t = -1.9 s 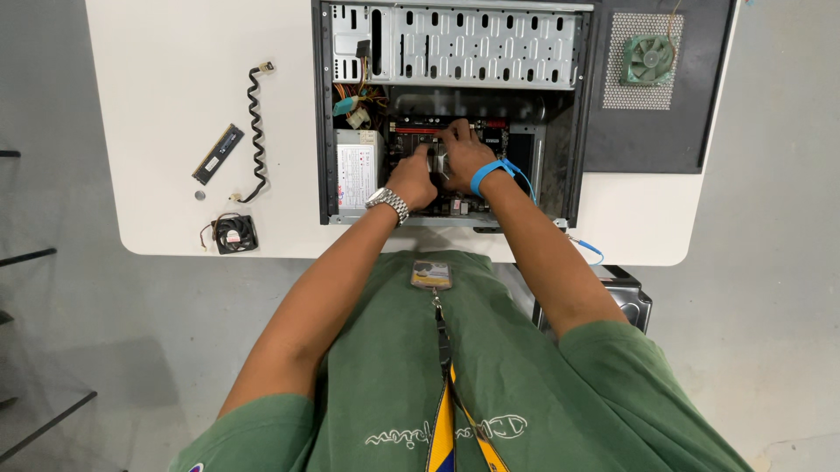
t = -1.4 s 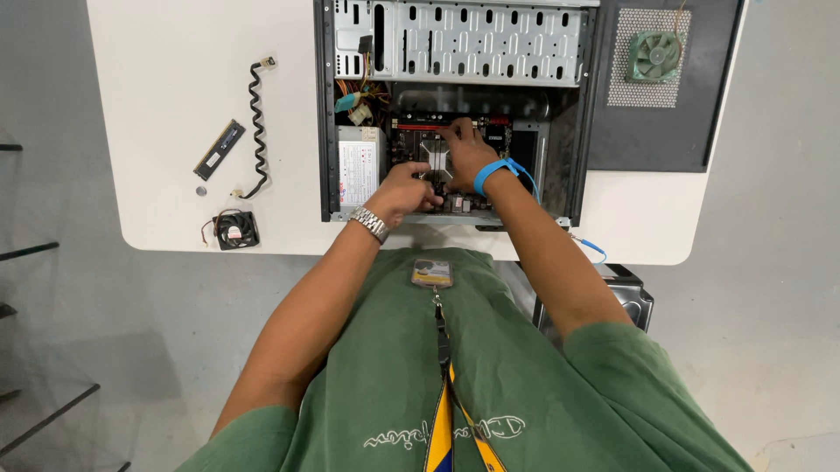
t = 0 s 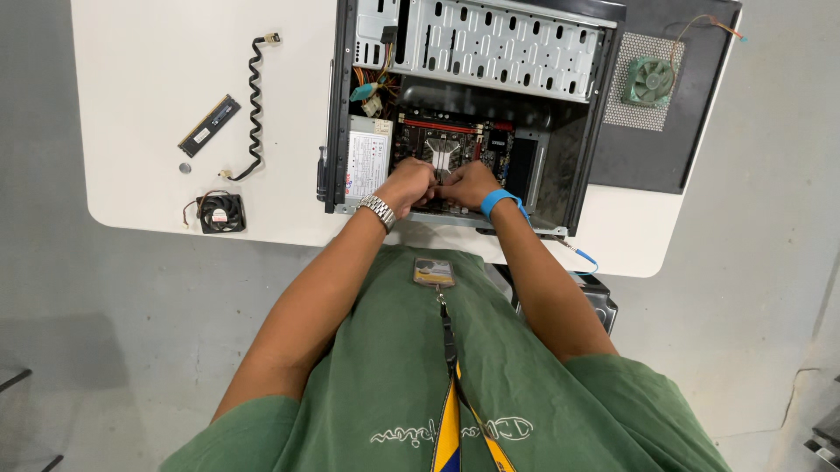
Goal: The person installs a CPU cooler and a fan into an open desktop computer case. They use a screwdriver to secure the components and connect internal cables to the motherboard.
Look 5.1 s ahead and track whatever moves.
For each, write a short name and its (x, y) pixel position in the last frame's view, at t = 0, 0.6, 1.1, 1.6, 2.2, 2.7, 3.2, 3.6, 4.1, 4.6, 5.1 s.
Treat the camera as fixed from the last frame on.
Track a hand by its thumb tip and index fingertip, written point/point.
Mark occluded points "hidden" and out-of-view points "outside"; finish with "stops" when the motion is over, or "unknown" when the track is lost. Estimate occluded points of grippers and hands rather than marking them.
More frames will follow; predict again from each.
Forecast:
left hand: (433, 181)/(437, 176) (416, 144)/(431, 131) (393, 133)/(404, 123) (393, 133)/(403, 122) (398, 136)/(407, 123) (400, 134)/(410, 121) (398, 132)/(410, 120) (397, 135)/(408, 123) (396, 139)/(405, 124) (258, 199)/(257, 189) (252, 222)/(183, 218)
right hand: (437, 191)/(442, 190) (445, 192)/(444, 188) (447, 193)/(445, 188) (453, 190)/(452, 190) (460, 187)/(454, 193) (459, 168)/(457, 139) (464, 173)/(460, 142) (457, 168)/(459, 178) (468, 156)/(461, 141) (472, 157)/(464, 148) (461, 175)/(459, 159)

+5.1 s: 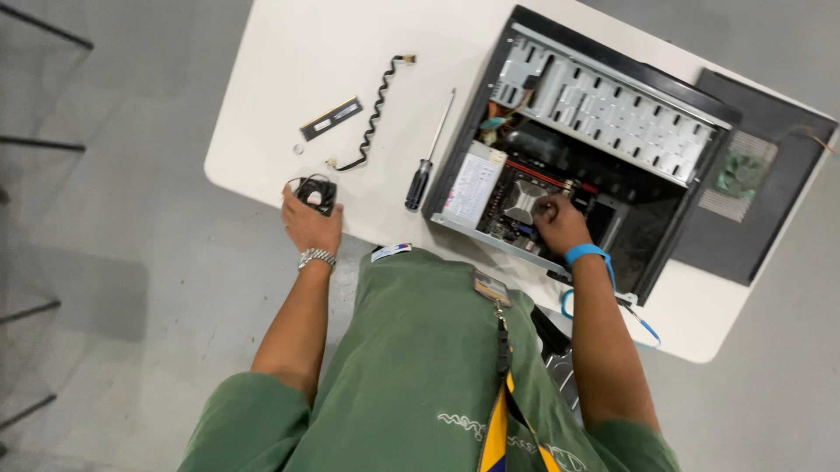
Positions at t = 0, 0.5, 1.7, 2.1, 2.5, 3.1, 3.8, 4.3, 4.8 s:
small black CPU fan: (315, 195) (332, 169) (552, 205) (537, 203) stops
left hand: (340, 206)/(285, 185) (357, 182)/(312, 157) (556, 186)/(562, 166) (518, 194)/(512, 163) (514, 203)/(511, 175) (513, 199)/(513, 166) (511, 202)/(511, 170) (513, 201)/(514, 172) (519, 198)/(526, 165)
right hand: (539, 218)/(540, 203) (544, 216)/(544, 202) (571, 207)/(570, 189) (555, 206)/(558, 192) (545, 205)/(547, 191) stops

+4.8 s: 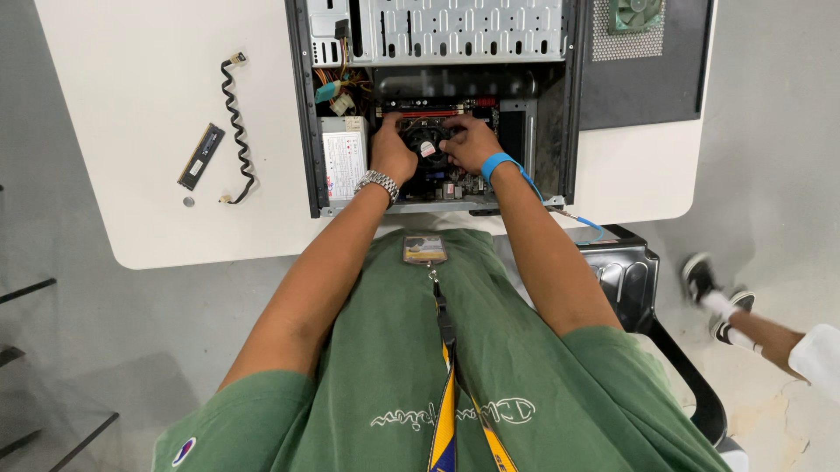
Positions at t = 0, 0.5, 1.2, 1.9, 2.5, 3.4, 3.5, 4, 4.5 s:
black-handled screwdriver: hidden hidden hidden (291, 161) (309, 150) (580, 188) (602, 190) (519, 199) (492, 197)
left hand: (405, 152)/(398, 114) (406, 141)/(403, 115) (403, 139)/(397, 119) (382, 170)/(383, 161) (326, 208)/(323, 183) (479, 246)/(516, 244) (442, 191)/(479, 167) (411, 159)/(440, 147) (416, 160)/(439, 147)
right hand: (441, 144)/(445, 127) (440, 145)/(443, 131) (442, 150)/(454, 146) (524, 153)/(526, 166) (505, 242)/(505, 254) (567, 218)/(546, 197) (587, 224)/(571, 206) (529, 219)/(550, 202) (502, 206)/(508, 188)

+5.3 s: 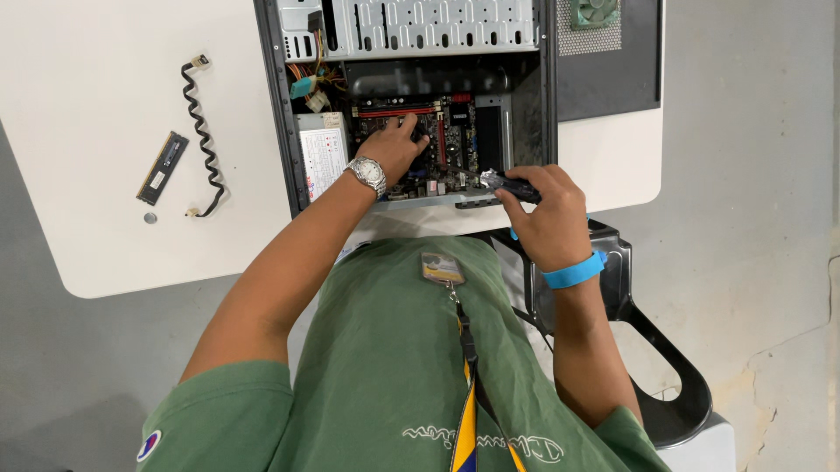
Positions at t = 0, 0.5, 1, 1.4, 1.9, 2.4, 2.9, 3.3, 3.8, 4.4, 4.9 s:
black-handled screwdriver: (493, 181) (479, 162) (469, 162) (466, 161) (460, 161) (460, 169) (459, 172) (464, 169) (466, 156) (468, 153) (459, 163)
left hand: (395, 158)/(422, 142) (401, 154)/(425, 141) (396, 154)/(423, 142) (400, 151)/(424, 141) (408, 150)/(425, 144) (407, 150)/(426, 143) (405, 150)/(424, 144) (406, 150)/(428, 146) (405, 152)/(424, 142) (410, 146)/(422, 146) (405, 154)/(426, 140)
right hand: (505, 188)/(511, 172) (503, 175)/(498, 137) (470, 165)/(485, 144) (465, 164)/(490, 150) (466, 172)/(452, 144) (485, 180)/(461, 151) (473, 187)/(461, 163) (479, 175)/(470, 151) (480, 159)/(482, 144) (474, 157)/(475, 140) (473, 169)/(465, 146)

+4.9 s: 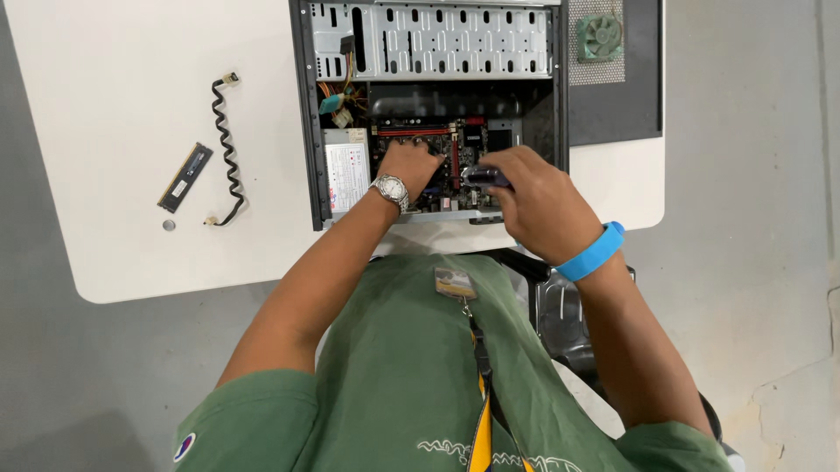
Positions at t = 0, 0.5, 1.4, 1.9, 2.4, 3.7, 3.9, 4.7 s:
small black CPU fan: (437, 172) (436, 168) (425, 163) stops
black-handled screwdriver: (478, 176) (478, 166) (474, 185) (475, 171) (442, 136) (423, 133) (421, 145) (431, 121)
left hand: (418, 171)/(439, 159) (415, 169)/(436, 153) (406, 165)/(405, 135) (426, 185)/(411, 170) (449, 192)/(418, 198) (445, 187)/(420, 204) (446, 187)/(420, 203) (434, 138)/(427, 120)
right hand: (492, 181)/(485, 160) (485, 167)/(506, 150) (480, 195)/(472, 165) (485, 175)/(490, 136) (456, 141)/(460, 103) (433, 120)/(420, 102) (412, 140)/(408, 122) (411, 114)/(459, 122)

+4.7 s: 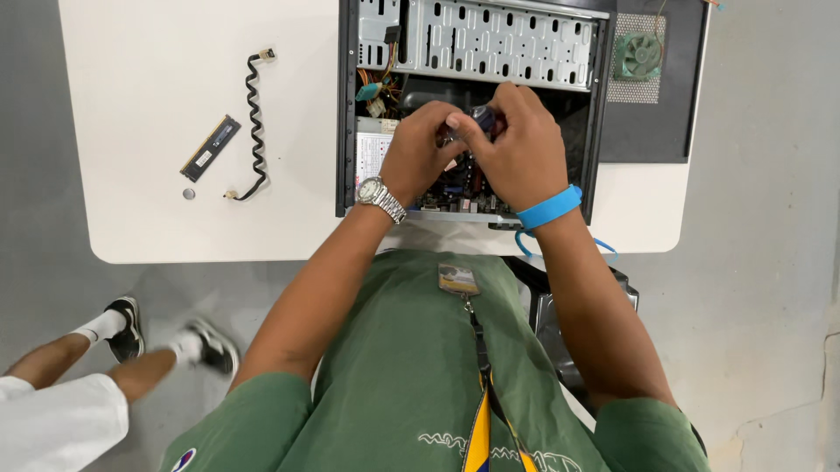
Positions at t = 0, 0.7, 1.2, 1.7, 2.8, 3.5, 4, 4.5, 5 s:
black-handled screwdriver: (469, 125) (464, 120) (461, 127) (452, 114) (472, 115) (472, 116) (466, 123) (470, 123) (501, 136)
left hand: (467, 141)/(463, 123) (471, 138)/(471, 118) (461, 145)/(466, 122) (463, 129)/(454, 122) (468, 127)/(469, 112) (472, 138)/(471, 117) (462, 137)/(468, 120) (467, 137)/(457, 117) (478, 155)/(472, 112)
right hand: (453, 116)/(499, 129) (467, 120)/(461, 94) (465, 130)/(469, 101) (452, 122)/(452, 89) (469, 131)/(479, 94) (459, 131)/(488, 109) (456, 132)/(485, 108) (468, 128)/(476, 102) (498, 138)/(505, 115)

